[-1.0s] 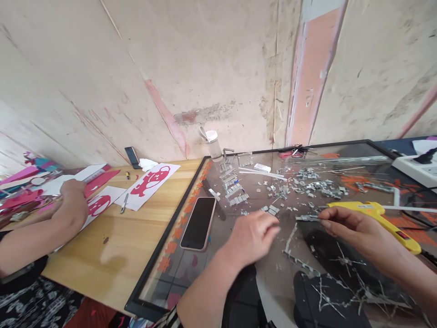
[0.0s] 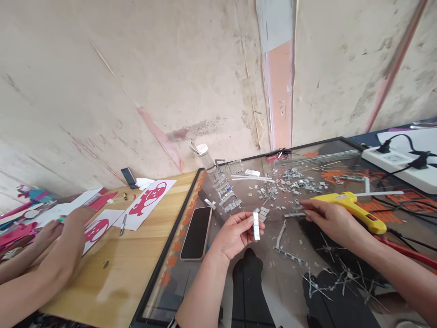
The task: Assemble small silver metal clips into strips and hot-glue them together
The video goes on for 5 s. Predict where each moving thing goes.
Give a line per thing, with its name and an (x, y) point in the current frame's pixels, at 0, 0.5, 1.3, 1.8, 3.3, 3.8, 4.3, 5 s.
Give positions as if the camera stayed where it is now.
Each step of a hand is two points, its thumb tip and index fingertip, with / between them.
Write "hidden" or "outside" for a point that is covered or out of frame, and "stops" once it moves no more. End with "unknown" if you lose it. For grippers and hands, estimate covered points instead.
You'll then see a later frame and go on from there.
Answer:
flat silver clip strip: (256, 226) (270, 228) (280, 228) (275, 227) (299, 204) (297, 209) (288, 221) (281, 226)
L-shaped silver clip strip: (279, 250) (279, 250) (279, 250) (279, 250) (278, 243) (280, 233) stops
left hand: (255, 219)/(258, 219) (271, 225)/(264, 225) (281, 230)/(275, 230) (281, 235)/(276, 225) (272, 238)/(273, 238) (274, 234)/(275, 225) (277, 238)/(276, 233) (274, 235)/(276, 233)
right hand: (306, 212)/(299, 203) (281, 238)/(275, 224) (287, 232)/(281, 225) (283, 235)/(280, 232) (305, 210)/(304, 205) (300, 208)/(296, 209) (293, 224)/(290, 223) (290, 230)/(283, 230)

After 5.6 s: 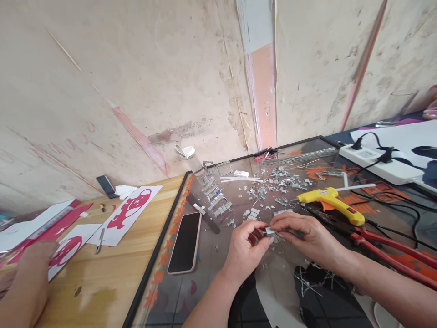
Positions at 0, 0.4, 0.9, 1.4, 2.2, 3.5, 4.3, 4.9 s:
flat silver clip strip: (272, 231) (271, 230) (270, 231) (265, 221) (262, 226) (272, 232) (273, 233) (271, 229)
L-shaped silver clip strip: (273, 238) (273, 238) (272, 238) (267, 239) (270, 239) (277, 249) (275, 249) (272, 245)
left hand: (270, 238)/(269, 231) (267, 235)/(267, 229) (269, 239)/(269, 230) (259, 224)/(256, 222) (263, 236)/(264, 230) (272, 241)/(272, 246) (270, 241)/(272, 244) (268, 249)/(272, 240)
right hand: (279, 232)/(272, 233) (279, 229)/(271, 230) (277, 232)/(269, 232) (285, 238)/(276, 229) (284, 239)/(279, 238) (281, 234)/(269, 227) (279, 234)/(268, 227) (285, 234)/(269, 222)

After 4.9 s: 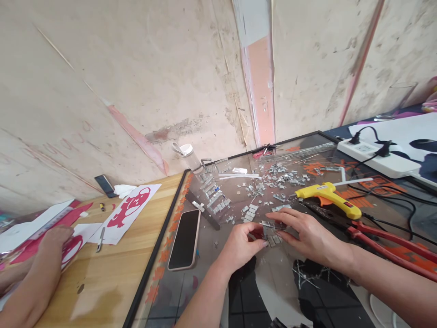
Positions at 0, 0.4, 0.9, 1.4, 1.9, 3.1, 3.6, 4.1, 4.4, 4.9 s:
flat silver clip strip: (269, 224) (269, 226) (271, 227) (272, 223) (272, 227) (269, 222) (269, 223) (271, 220) (272, 214) (272, 222)
L-shaped silver clip strip: (270, 240) (269, 241) (270, 242) (272, 243) (271, 243) (267, 243) (267, 244) (265, 252) (266, 249) (270, 239)
left hand: (266, 244)/(270, 236) (267, 235)/(268, 231) (266, 233)/(270, 233) (265, 232)/(268, 234) (265, 232)/(269, 234) (265, 242)/(263, 224) (263, 238)/(265, 227) (257, 241)/(262, 228) (257, 239)/(264, 227) (269, 238)/(266, 230)
right hand: (282, 229)/(267, 217) (280, 231)/(266, 221) (277, 229)/(265, 225) (279, 225)/(268, 223) (280, 229)/(267, 227) (282, 231)/(267, 217) (283, 232)/(267, 219) (288, 222)/(272, 217) (288, 216)/(275, 216) (285, 223)/(271, 222)

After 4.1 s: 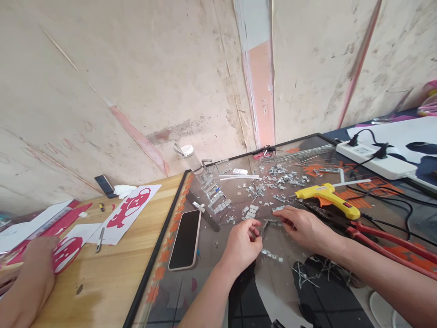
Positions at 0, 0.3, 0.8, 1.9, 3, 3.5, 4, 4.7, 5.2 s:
flat silver clip strip: (272, 220) (273, 214) (272, 221) (278, 215) (276, 237) (278, 232) (279, 236) stops
L-shaped silver clip strip: (266, 251) (267, 249) (271, 239) (266, 234) (268, 237) (271, 233) (271, 236) (269, 239) (249, 221)
left hand: (258, 240)/(262, 228) (257, 239)/(264, 227) (270, 238)/(267, 230) (267, 230)/(271, 234) (269, 230)/(273, 234) (272, 240)/(266, 232) (267, 240)/(271, 242) (263, 235)/(267, 237) (241, 232)/(253, 217)
right hand: (288, 222)/(273, 217) (288, 216)/(276, 216) (285, 222)/(271, 221) (279, 218)/(277, 215) (280, 243)/(271, 241) (281, 234)/(275, 232) (279, 237)/(278, 236) (280, 242)/(278, 241) (278, 241)/(274, 235)

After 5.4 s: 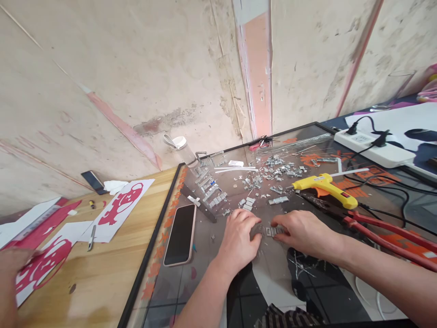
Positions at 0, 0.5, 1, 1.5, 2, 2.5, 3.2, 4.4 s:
yellow hot glue gun: (323, 183) (323, 183) (323, 183) (323, 183) (323, 183) (325, 185) (294, 191) (296, 198)
flat silver clip strip: (274, 231) (280, 222) (289, 227) stops
L-shaped silver clip strip: (259, 228) (265, 222) (262, 224) (262, 230) (257, 228) (257, 227) (250, 224) (254, 230)
left hand: (255, 233)/(263, 223) (270, 227)/(272, 225) (259, 215)/(261, 218) (259, 220)/(264, 219) (257, 217)/(261, 215) (257, 217)/(259, 218) (251, 214)/(256, 215) (254, 219)/(250, 222)
right hand: (277, 233)/(274, 227) (271, 225)/(271, 221) (275, 212)/(274, 217) (312, 199)/(309, 202) (347, 217)/(351, 219) (333, 193)/(334, 188) (294, 196)/(295, 204) (295, 204)/(298, 208)

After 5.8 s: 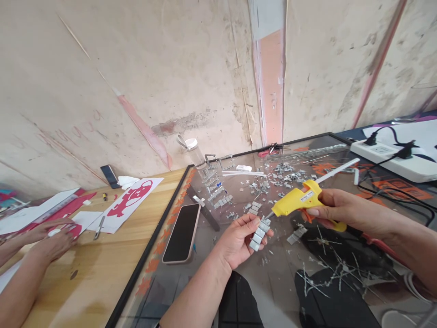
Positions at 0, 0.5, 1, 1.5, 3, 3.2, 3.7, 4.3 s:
yellow hot glue gun: (305, 199) (305, 199) (305, 199) (307, 199) (307, 200) (307, 200) (306, 199) (283, 222)
L-shaped silver clip strip: (259, 234) (261, 236) (261, 237) (261, 237) (261, 236) (261, 236) (261, 235) (249, 217)
left hand: (261, 221)/(258, 224) (262, 222)/(260, 225) (262, 222)/(261, 225) (262, 223)/(263, 226) (263, 223)/(262, 227) (263, 222)/(262, 226) (262, 222)/(261, 225) (244, 207)/(244, 201)
right hand: (306, 211)/(307, 216) (307, 211)/(308, 216) (307, 212)/(309, 217) (309, 211)/(313, 218) (308, 212)/(313, 217) (308, 210)/(312, 217) (308, 211)/(309, 216) (299, 231)/(282, 213)

